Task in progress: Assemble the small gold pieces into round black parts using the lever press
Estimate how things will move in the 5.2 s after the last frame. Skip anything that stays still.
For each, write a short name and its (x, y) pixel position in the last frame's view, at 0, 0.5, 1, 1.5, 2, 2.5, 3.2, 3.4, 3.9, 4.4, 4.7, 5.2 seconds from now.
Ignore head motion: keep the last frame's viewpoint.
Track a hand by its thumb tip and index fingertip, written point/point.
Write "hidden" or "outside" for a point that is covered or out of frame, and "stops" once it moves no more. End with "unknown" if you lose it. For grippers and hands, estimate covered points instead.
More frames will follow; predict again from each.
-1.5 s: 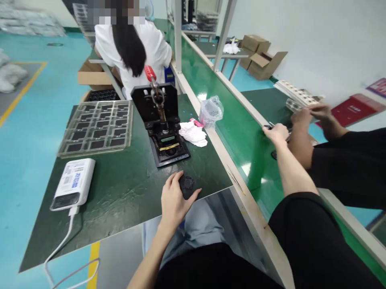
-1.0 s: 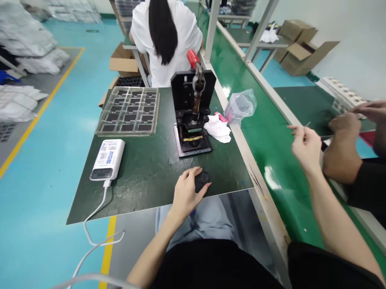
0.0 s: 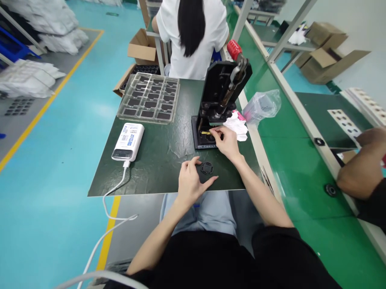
round black part: (207, 168) (208, 170) (206, 171) (204, 172) (208, 170) (208, 170) (205, 172) (206, 172) (208, 170) (210, 136) stops
thin white stick: (217, 132) (225, 161) (218, 163) (220, 162) (223, 161) (216, 161) (233, 158) (238, 157) (250, 154) hidden hidden hidden
left hand: (214, 176)/(201, 158) (210, 177)/(206, 160) (209, 175)/(204, 162) (207, 174)/(203, 162) (211, 175)/(203, 162) (211, 175)/(202, 160) (208, 175)/(203, 163) (208, 176)/(203, 163) (210, 175)/(204, 165) (212, 140)/(208, 130) (212, 141)/(208, 131) (210, 142)/(199, 131)
right hand: (210, 129)/(210, 134) (214, 161)/(214, 165) (210, 163)/(209, 167) (207, 162)/(208, 169) (226, 161)/(218, 153) (220, 160)/(212, 156) (210, 162)/(210, 167) (210, 161)/(213, 169) (245, 153)/(239, 154) (310, 167)/(299, 163) (288, 106)/(274, 104) (225, 29)/(245, 40)

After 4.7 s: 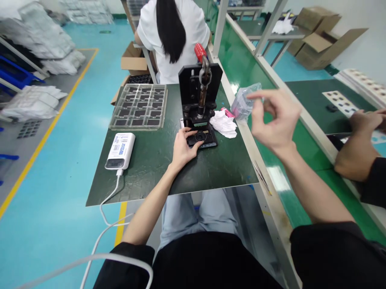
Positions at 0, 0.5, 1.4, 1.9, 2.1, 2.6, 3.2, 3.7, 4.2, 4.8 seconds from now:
round black part: (198, 137) (199, 138) (199, 138) (200, 137) (197, 133) (327, 120) (318, 132) stops
round black part: (262, 128) (262, 128) (262, 128) (262, 128) (262, 128) (262, 128) (309, 154) (286, 142) (211, 162) (189, 168)
red-handled press lever: (200, 52) (202, 50) (206, 42) (199, 51) stops
left hand: (201, 142)/(195, 133) (199, 144)/(186, 134) (198, 143)/(185, 136) (193, 145)/(188, 138) (193, 145)/(189, 138) (197, 144)/(194, 138) (198, 146)/(195, 139) (196, 159)/(197, 153) (209, 174)/(208, 157) (199, 174)/(200, 162)
right hand: (257, 101)/(246, 100) (182, 39)/(205, 45) (197, 15)/(205, 50) (192, 140)/(204, 135) (190, 134)/(200, 133) (319, 123)/(324, 126) (278, 155)/(286, 154) (270, 145)/(275, 143) (212, 157)/(213, 165) (202, 127)/(198, 133)

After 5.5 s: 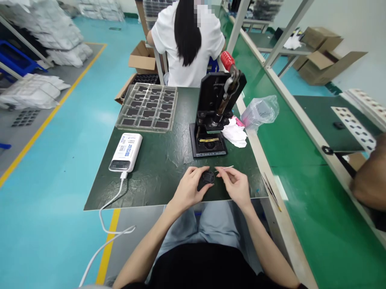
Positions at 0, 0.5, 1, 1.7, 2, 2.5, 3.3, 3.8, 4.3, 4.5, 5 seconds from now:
round black part: (208, 177) (207, 177) (208, 178) (208, 178) (207, 178) (205, 180) (200, 176) (203, 178) (201, 177) (204, 155) (208, 144)
thin white stick: (226, 168) (230, 165) (235, 163) (219, 170) hidden hidden hidden (290, 193) (270, 165) (273, 166) hidden
left hand: (210, 184)/(210, 169) (209, 184)/(209, 170) (211, 184)/(208, 169) (211, 185)/(208, 171) (211, 185)/(208, 169) (206, 184)/(206, 169) (203, 178)/(200, 165) (208, 181)/(202, 167) (208, 179)/(201, 166) (211, 159)/(202, 147) (211, 149)/(204, 140)
right hand: (221, 170)/(217, 175) (213, 170)/(214, 179) (226, 164)/(223, 171) (219, 168)/(220, 161) (212, 169)/(215, 167) (209, 171)/(206, 172) (207, 166)/(205, 172) (284, 191)/(279, 190) (264, 161)/(261, 164) (265, 163)/(263, 161) (287, 166)/(288, 159)

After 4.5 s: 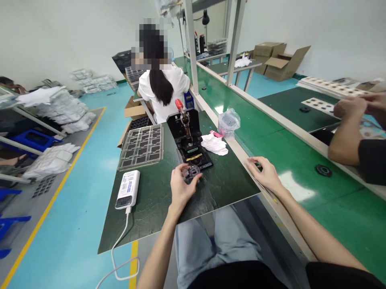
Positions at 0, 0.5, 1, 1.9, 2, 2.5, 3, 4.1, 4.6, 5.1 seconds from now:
round black part: (192, 172) (195, 161) (194, 164) (196, 162) (197, 162) (197, 162) (197, 162) (197, 159) (197, 158) (286, 126)
red-handled press lever: (179, 104) (179, 104) (179, 104) (179, 104) (179, 104) (187, 120) (193, 115) (180, 102) stops
left hand: (199, 174)/(188, 165) (198, 165)/(190, 159) (199, 167)/(188, 160) (199, 167)/(189, 160) (201, 169)/(187, 160) (205, 173)/(185, 161) (205, 173)/(185, 162) unknown
right hand: (247, 163)/(248, 162) (265, 160)/(264, 153) (208, 171)/(197, 160) (209, 140)/(200, 130) (195, 108)/(191, 104) (180, 123)/(180, 115) (183, 119)/(179, 111) (191, 161)/(200, 159) (192, 160)/(200, 157) (279, 131)/(285, 130)

